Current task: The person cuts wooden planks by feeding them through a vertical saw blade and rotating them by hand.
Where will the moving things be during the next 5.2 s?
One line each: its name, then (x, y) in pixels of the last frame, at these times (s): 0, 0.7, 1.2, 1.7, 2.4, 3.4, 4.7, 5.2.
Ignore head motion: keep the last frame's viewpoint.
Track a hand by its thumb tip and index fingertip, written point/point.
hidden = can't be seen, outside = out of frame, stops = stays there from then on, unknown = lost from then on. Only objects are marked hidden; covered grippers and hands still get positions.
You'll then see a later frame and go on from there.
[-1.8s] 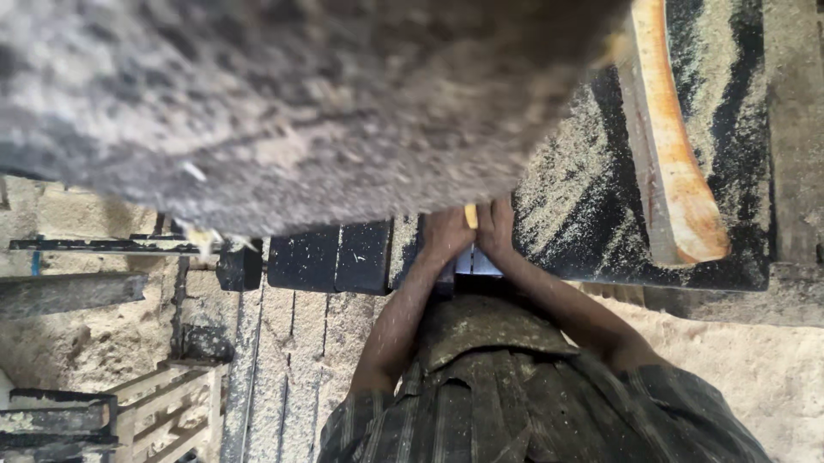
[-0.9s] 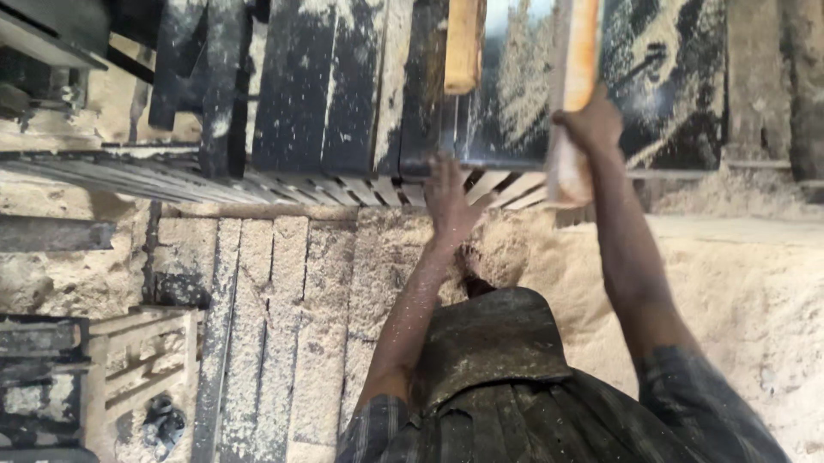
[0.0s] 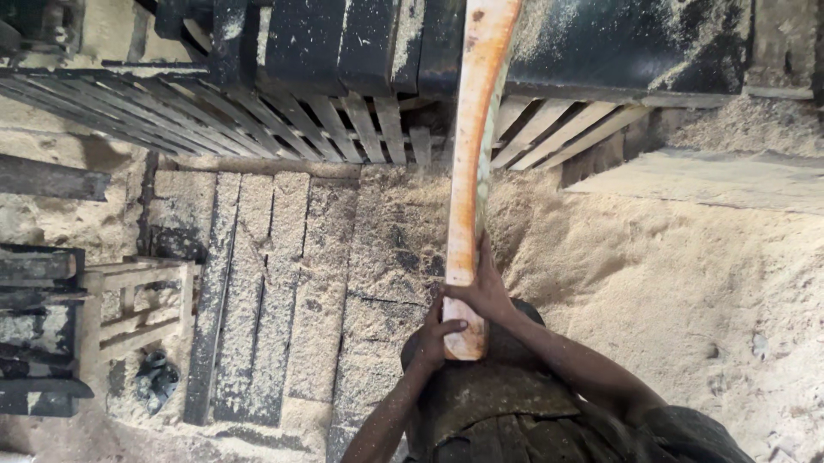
narrow yellow wooden plank: outside outside outside outside outside outside (446, 63) (463, 12)
curved orange and white plank: (474, 161) (483, 71) (483, 4) outside outside outside stops
left hand: (462, 324)/(457, 289) (467, 256)/(460, 227) (468, 195)/(460, 170) (476, 133)/(468, 117) (471, 148)/(452, 115) (482, 42)/(458, 1) (447, 276)/(441, 248) (458, 233)/(462, 204)
right hand: (445, 289)/(494, 233) (447, 210)/(499, 158) (447, 150)/(495, 95) (453, 100)/(492, 50) (492, 102)/(501, 75) outside (422, 210)/(467, 155) (426, 154)/(479, 112)

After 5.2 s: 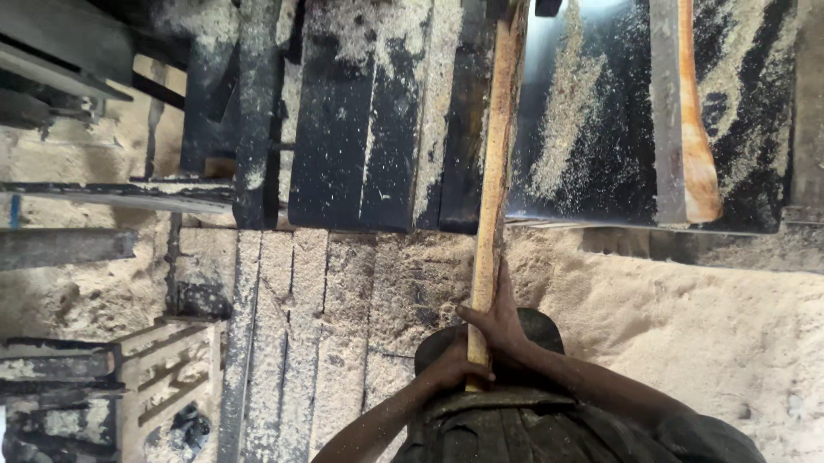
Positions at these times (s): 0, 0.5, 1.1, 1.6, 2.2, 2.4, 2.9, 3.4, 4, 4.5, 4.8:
narrow yellow wooden plank: (494, 193) (503, 121) (511, 70) (503, 43) (498, 28) (498, 28) hidden hidden hidden hidden hidden
curved orange and white plank: (680, 103) (680, 103) (680, 103) (680, 103) (665, 67) (612, 97) (473, 243) (479, 209) (508, 101) (515, 54) (512, 80)
left hand: (492, 379)/(493, 333) (506, 282)/(473, 216) (514, 211)/(482, 147) (509, 151)/(473, 82) (506, 162)/(468, 116) (525, 220)/(487, 177) (485, 391)/(482, 349) (472, 350)/(471, 315) (511, 272)/(466, 213) (514, 211)/(471, 154) (510, 251)/(467, 182)
right hand: (459, 312)/(508, 258) (483, 212)/(514, 178) (490, 136)/(520, 102) (545, 27)/(559, 0) (638, 119)/(679, 69) (586, 148)/(626, 106) (451, 347)/(488, 279) (452, 305)/(490, 239) (467, 206)/(501, 163) (473, 146)/(505, 106) (481, 177)/(503, 138)

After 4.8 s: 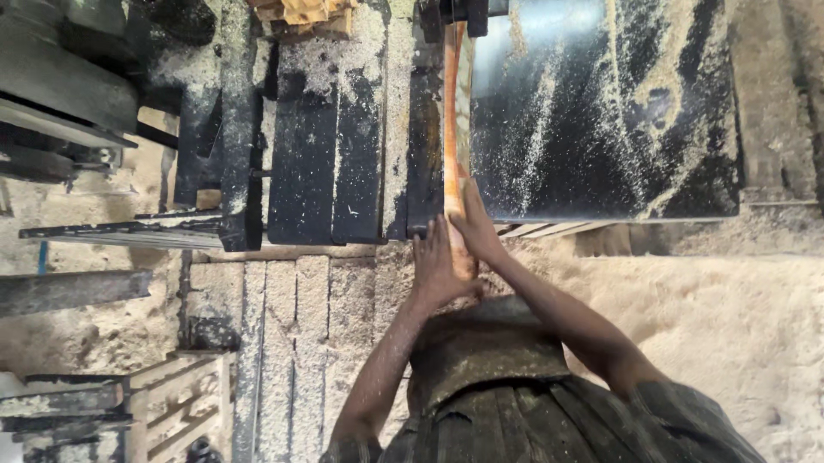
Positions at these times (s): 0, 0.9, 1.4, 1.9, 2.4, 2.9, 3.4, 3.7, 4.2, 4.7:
curved orange and white plank: (457, 129) (493, 129) outside outside hidden hidden hidden hidden hidden hidden
wide yellow plank with flared end: hidden outside outside outside (633, 253) (524, 292) (459, 278) (437, 262) (443, 200) (454, 155)
left hand: (483, 282)/(440, 218) (473, 175)/(452, 139) (448, 229)/(409, 185) (455, 209)/(431, 174) (548, 298)/(522, 252) (490, 353)/(502, 348) (451, 385)/(449, 353) (437, 369)/(440, 340) (434, 349)/(432, 313) (448, 304)/(427, 258)
right hand: (453, 213)/(472, 176) (461, 153)/(484, 128) (803, 83)/outside (752, 134)/(773, 118) (552, 338)/(554, 325) (499, 407)/(532, 371) (458, 374)/(488, 317) (440, 343)/(471, 289) (440, 316)/(472, 268) (461, 268)/(484, 234)

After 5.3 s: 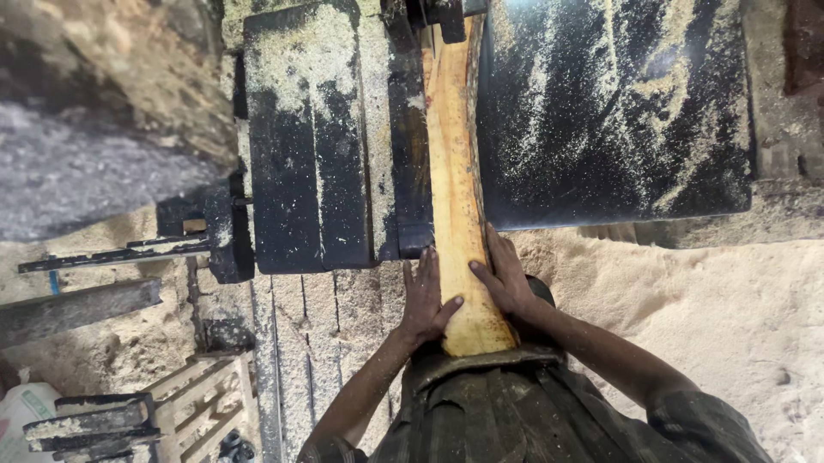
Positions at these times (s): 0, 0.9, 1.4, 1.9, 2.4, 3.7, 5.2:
wide yellow plank with flared end: (456, 167) (455, 140) (463, 148) (468, 125) (444, 99) hidden (614, 102)
wide reddish wooden plank: (805, 49) (805, 49) (805, 49) (805, 49) (805, 49) (570, 226) (459, 178)
left hand: (460, 296)/(431, 253) (462, 267)/(429, 222) (457, 305)/(444, 284) (464, 266)/(446, 240) (439, 240)/(428, 214) (550, 403)/(534, 336) (426, 360)/(411, 313)
right hand: (473, 265)/(488, 223) (475, 217)/(494, 181) (481, 277)/(509, 246) (484, 232)/(512, 201) (628, 139)/(709, 79) (545, 352)/(579, 329) (444, 269)/(484, 237)

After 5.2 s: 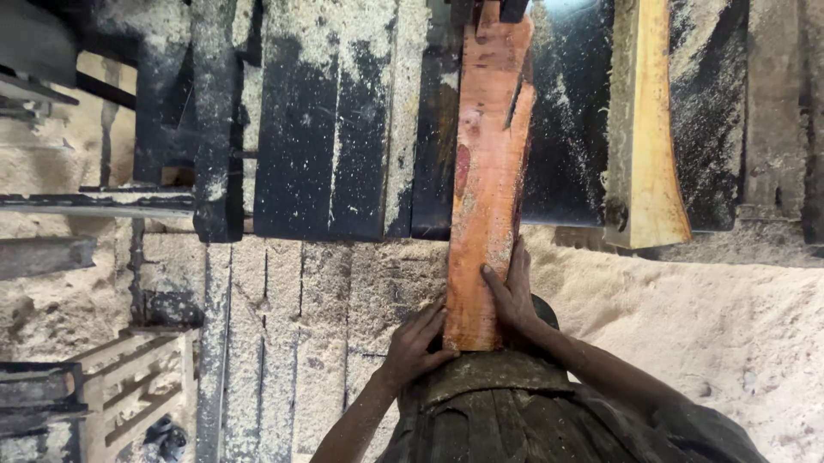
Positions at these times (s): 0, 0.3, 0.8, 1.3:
wide reddish wooden plank: (488, 174) (495, 158) (509, 146) (506, 104)
left hand: (457, 357)/(443, 308) (464, 337)/(447, 288) (475, 295)/(458, 258) (473, 233)/(457, 205)
right hand: (484, 267)/(522, 237) (493, 262)/(532, 217) (513, 264)/(543, 192) (518, 201)/(543, 131)

